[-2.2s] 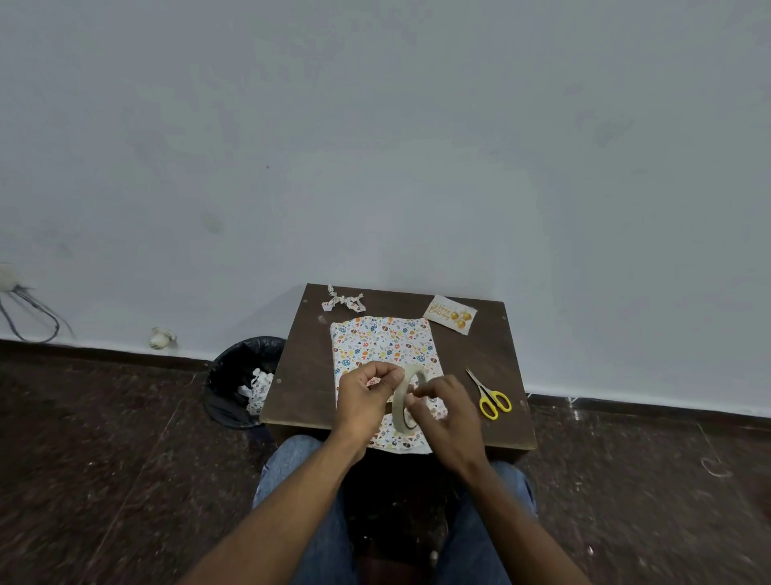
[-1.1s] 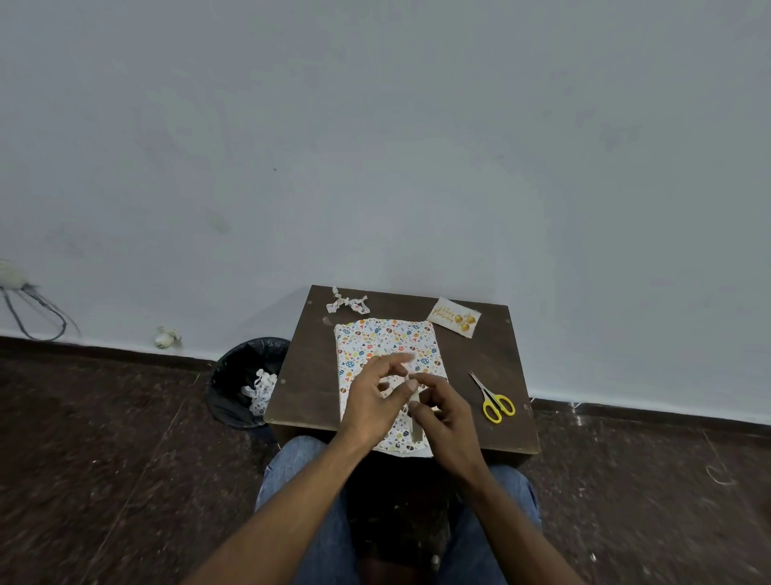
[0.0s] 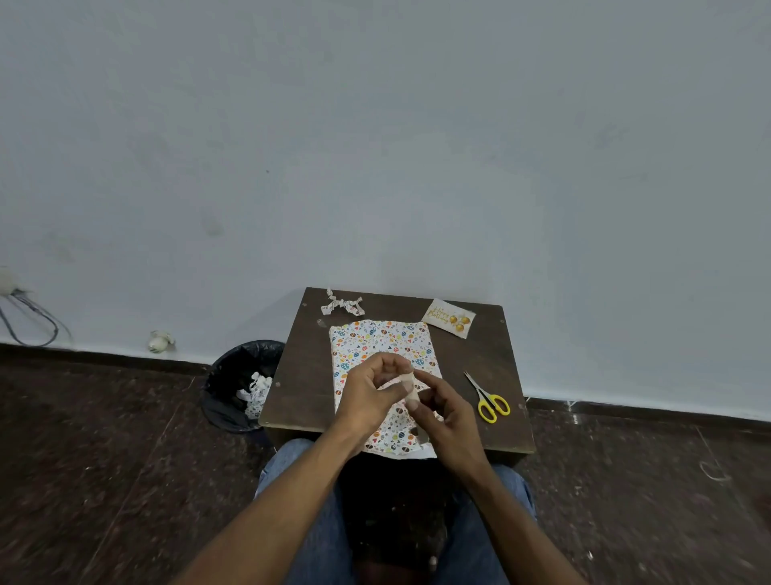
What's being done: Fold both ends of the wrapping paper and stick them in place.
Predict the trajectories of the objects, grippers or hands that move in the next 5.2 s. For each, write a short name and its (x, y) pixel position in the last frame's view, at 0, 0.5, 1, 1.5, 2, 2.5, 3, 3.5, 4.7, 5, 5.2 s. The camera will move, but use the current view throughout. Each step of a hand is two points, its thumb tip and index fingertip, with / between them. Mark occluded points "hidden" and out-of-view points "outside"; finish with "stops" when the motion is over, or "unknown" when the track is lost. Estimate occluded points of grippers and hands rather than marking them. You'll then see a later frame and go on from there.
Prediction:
roll of clear tape: (417, 410) (411, 406) (405, 403) (401, 401) (401, 404) (402, 406) (402, 410) (405, 413) (405, 404) (409, 392) (412, 383)
yellow-handled scissors: (488, 399) (488, 399) (481, 392) (480, 402) (474, 395) (448, 409) (434, 409) (437, 406) (478, 415) (488, 411) (488, 411)
left hand: (412, 384)/(410, 369) (408, 383)/(410, 362) (400, 386)/(406, 365) (398, 384)/(404, 364) (397, 387)/(405, 365) (396, 391)/(405, 370) (400, 394)/(408, 374) (404, 395)/(410, 375) (403, 385)/(403, 352) (400, 376)/(394, 344) (405, 378)/(385, 336)
right hand: (410, 401)/(412, 371) (405, 410)/(420, 367) (480, 400)/(475, 395) (484, 406)/(499, 412) (475, 402)/(474, 410) (455, 424)/(457, 417) (437, 421)/(445, 416) (439, 417)/(449, 412) (482, 423)/(484, 428) (413, 416)/(423, 406) (392, 416)/(409, 414)

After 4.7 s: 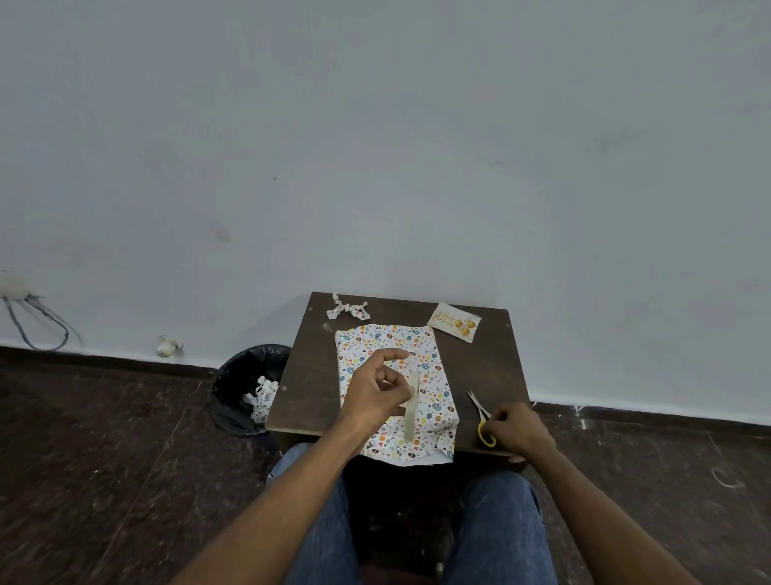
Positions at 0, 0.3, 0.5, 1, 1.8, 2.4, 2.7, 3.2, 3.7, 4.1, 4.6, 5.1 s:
roll of clear tape: (411, 409) (415, 396) (418, 388) (457, 379) (482, 373) stops
left hand: (408, 390)/(408, 357) (406, 381)/(400, 349) (410, 383)/(391, 340) (406, 390)/(404, 354) (402, 403)/(414, 370) (399, 409)/(412, 377) (387, 403)/(389, 362) (358, 466)/(377, 414) (369, 432)/(365, 428) (369, 423)/(365, 425) (367, 421)/(370, 409) (365, 430)/(372, 414)
right hand: (489, 428)/(490, 433) (419, 421)/(429, 410) (398, 421)/(415, 418) (442, 406)/(458, 408) (454, 368)/(450, 366) (414, 386)/(413, 396) (419, 400)/(419, 410) (450, 414)/(447, 421) (455, 421)/(451, 427) (430, 437)/(429, 442) (415, 445)/(412, 445) (415, 438)/(413, 438)

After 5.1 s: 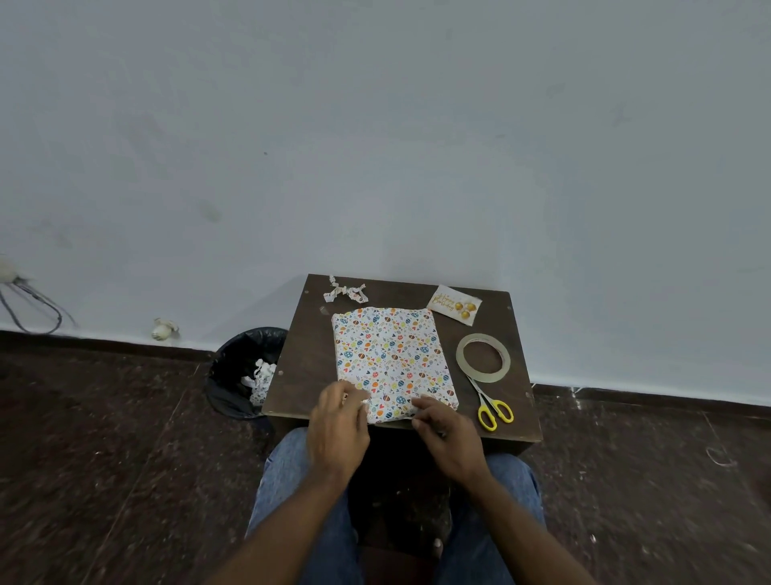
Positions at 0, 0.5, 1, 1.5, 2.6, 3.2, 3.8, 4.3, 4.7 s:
roll of clear tape: (483, 357) (483, 357) (483, 357) (483, 357) (483, 357) (483, 357) (482, 355) (482, 352) (437, 363)
left hand: (362, 415)/(369, 399) (402, 480)/(397, 418) (392, 491)/(401, 418) (390, 494)/(399, 420) (388, 494)/(399, 418) (390, 483)/(401, 409) (386, 447)/(401, 391) (385, 444)/(400, 390) (398, 419)/(385, 389)
right hand: (414, 422)/(411, 422) (415, 419)/(409, 419) (430, 393)/(428, 409) (429, 393)/(430, 409) (428, 392)/(429, 403) (423, 395)/(441, 412) (476, 370)/(480, 380) (478, 372)/(476, 373) (434, 391)/(434, 385)

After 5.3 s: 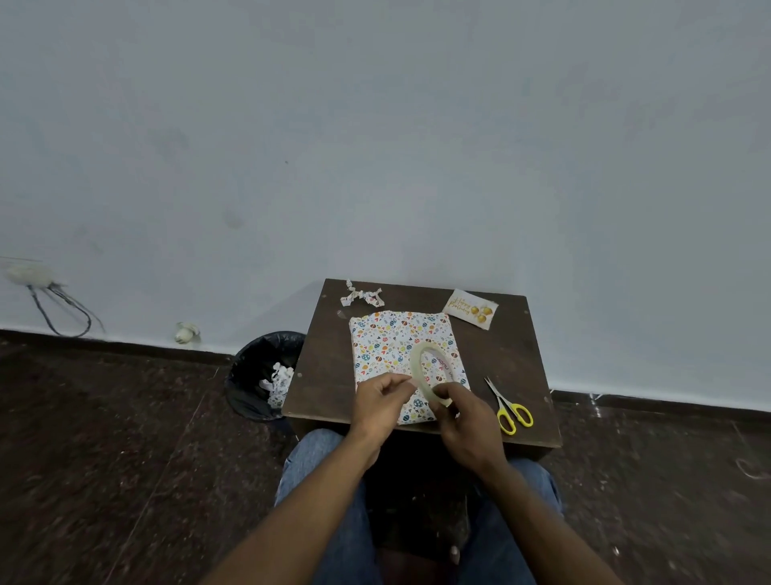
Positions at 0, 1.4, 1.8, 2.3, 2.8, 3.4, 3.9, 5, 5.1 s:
roll of clear tape: (434, 373) (425, 385) (428, 386) (432, 387) (431, 383) (418, 386) (420, 388) (417, 400) (420, 402)
yellow-handled scissors: (508, 408) (508, 408) (508, 408) (508, 408) (508, 408) (499, 401) (505, 406) (464, 399) (461, 397)
left hand: (414, 383)/(419, 384) (418, 376)/(420, 357) (421, 374)/(423, 373) (425, 370)/(428, 367) (427, 373)/(427, 360) (417, 366)/(418, 344) (419, 367)/(423, 345) (415, 376)/(424, 356) (418, 377)/(426, 358)
right hand: (432, 405)/(433, 397) (420, 394)/(417, 373) (424, 394)/(429, 368) (427, 387)/(431, 364) (425, 379)/(432, 357) (485, 403)/(482, 396) (506, 416)/(521, 416) (469, 410)/(482, 409) (466, 410)/(481, 407)

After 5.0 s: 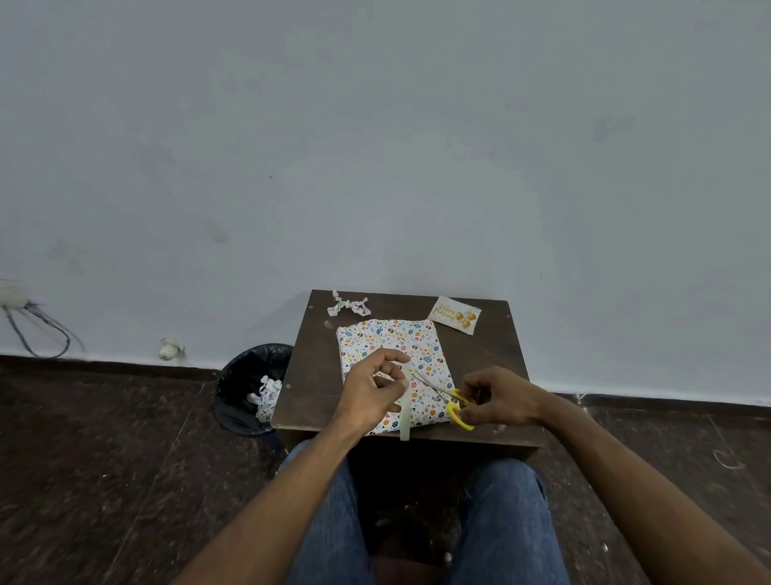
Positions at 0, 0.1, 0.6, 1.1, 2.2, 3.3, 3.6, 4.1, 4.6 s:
roll of clear tape: (405, 405) (407, 407) (412, 411) (411, 408) (417, 399) (485, 361) stops
yellow-handled scissors: (449, 402) (447, 401) (442, 399) (446, 399) hidden (494, 408) stops
left hand: (402, 382)/(409, 362) (405, 383)/(412, 363) (409, 383)/(416, 364) (408, 383)/(414, 363) (408, 376)/(402, 361) (401, 392)/(405, 368) (400, 393)/(406, 369) (399, 399)/(406, 377) (390, 426)/(402, 388)
right hand: (455, 413)/(467, 411) (452, 413)/(466, 410) (444, 411)/(463, 408) (449, 412)/(461, 410) (460, 395)/(472, 401) (481, 375)/(485, 370) (482, 381)/(480, 375) (407, 379)/(407, 387) (426, 385)/(430, 400)

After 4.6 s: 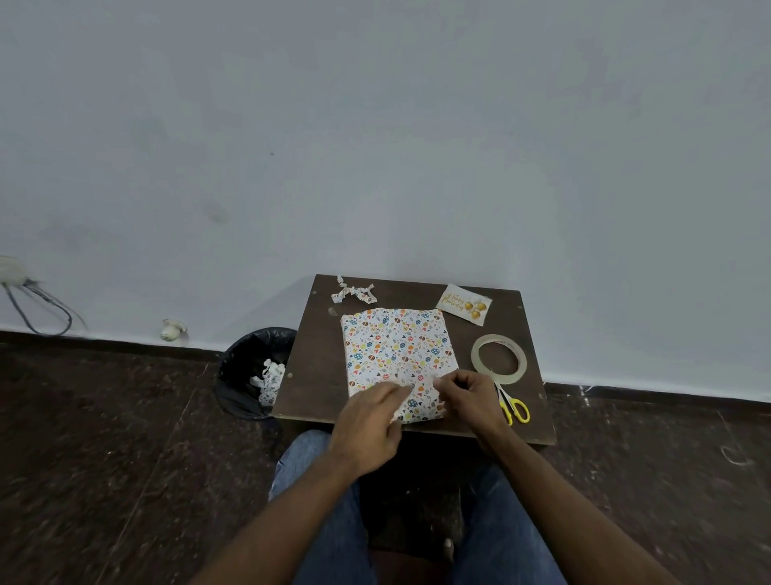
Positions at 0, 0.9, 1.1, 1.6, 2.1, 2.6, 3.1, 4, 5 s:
roll of clear tape: (499, 358) (499, 358) (499, 358) (499, 358) (499, 358) (499, 358) (497, 358) (433, 361) (422, 391)
left hand: (395, 421)/(409, 381) (382, 439)/(386, 386) (382, 438)/(386, 385) (383, 435)/(385, 384) (382, 435)/(385, 384) (383, 434)/(385, 382) (384, 429)/(386, 383) (407, 367)/(412, 372) (414, 370)/(411, 375)
right hand: (434, 380)/(437, 395) (411, 390)/(412, 396) (411, 388)/(412, 397) (412, 390)/(415, 397) (410, 388)/(423, 404) (413, 396)/(429, 412) (490, 380)/(498, 369) (432, 392)/(432, 384) (420, 395)/(415, 367)

